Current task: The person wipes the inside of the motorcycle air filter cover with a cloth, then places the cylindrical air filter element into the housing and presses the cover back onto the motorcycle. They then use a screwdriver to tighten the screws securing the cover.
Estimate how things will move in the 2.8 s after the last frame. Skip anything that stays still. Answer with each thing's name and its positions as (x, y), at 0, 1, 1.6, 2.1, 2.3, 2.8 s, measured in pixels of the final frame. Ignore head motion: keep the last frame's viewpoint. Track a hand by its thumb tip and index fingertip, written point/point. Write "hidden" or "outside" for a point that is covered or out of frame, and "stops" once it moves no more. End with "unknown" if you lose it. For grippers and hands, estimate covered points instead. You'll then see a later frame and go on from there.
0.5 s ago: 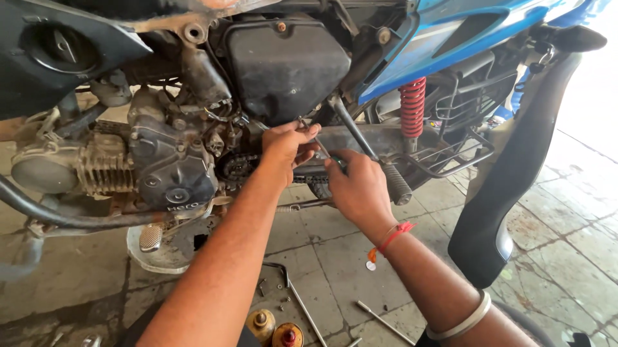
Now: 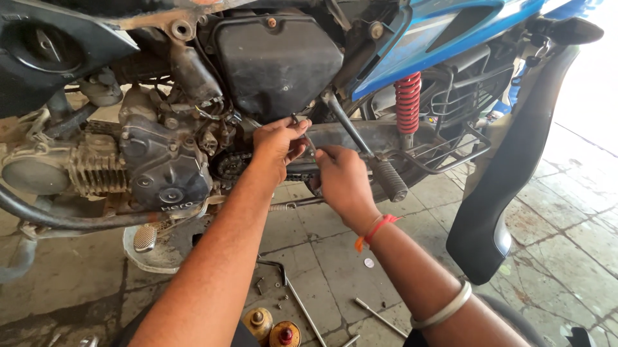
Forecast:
right hand: (318, 152)/(317, 150) (321, 150)/(321, 167) (325, 144)/(328, 151) (310, 153)/(328, 164) (309, 155)/(326, 166) (319, 151)/(316, 173)

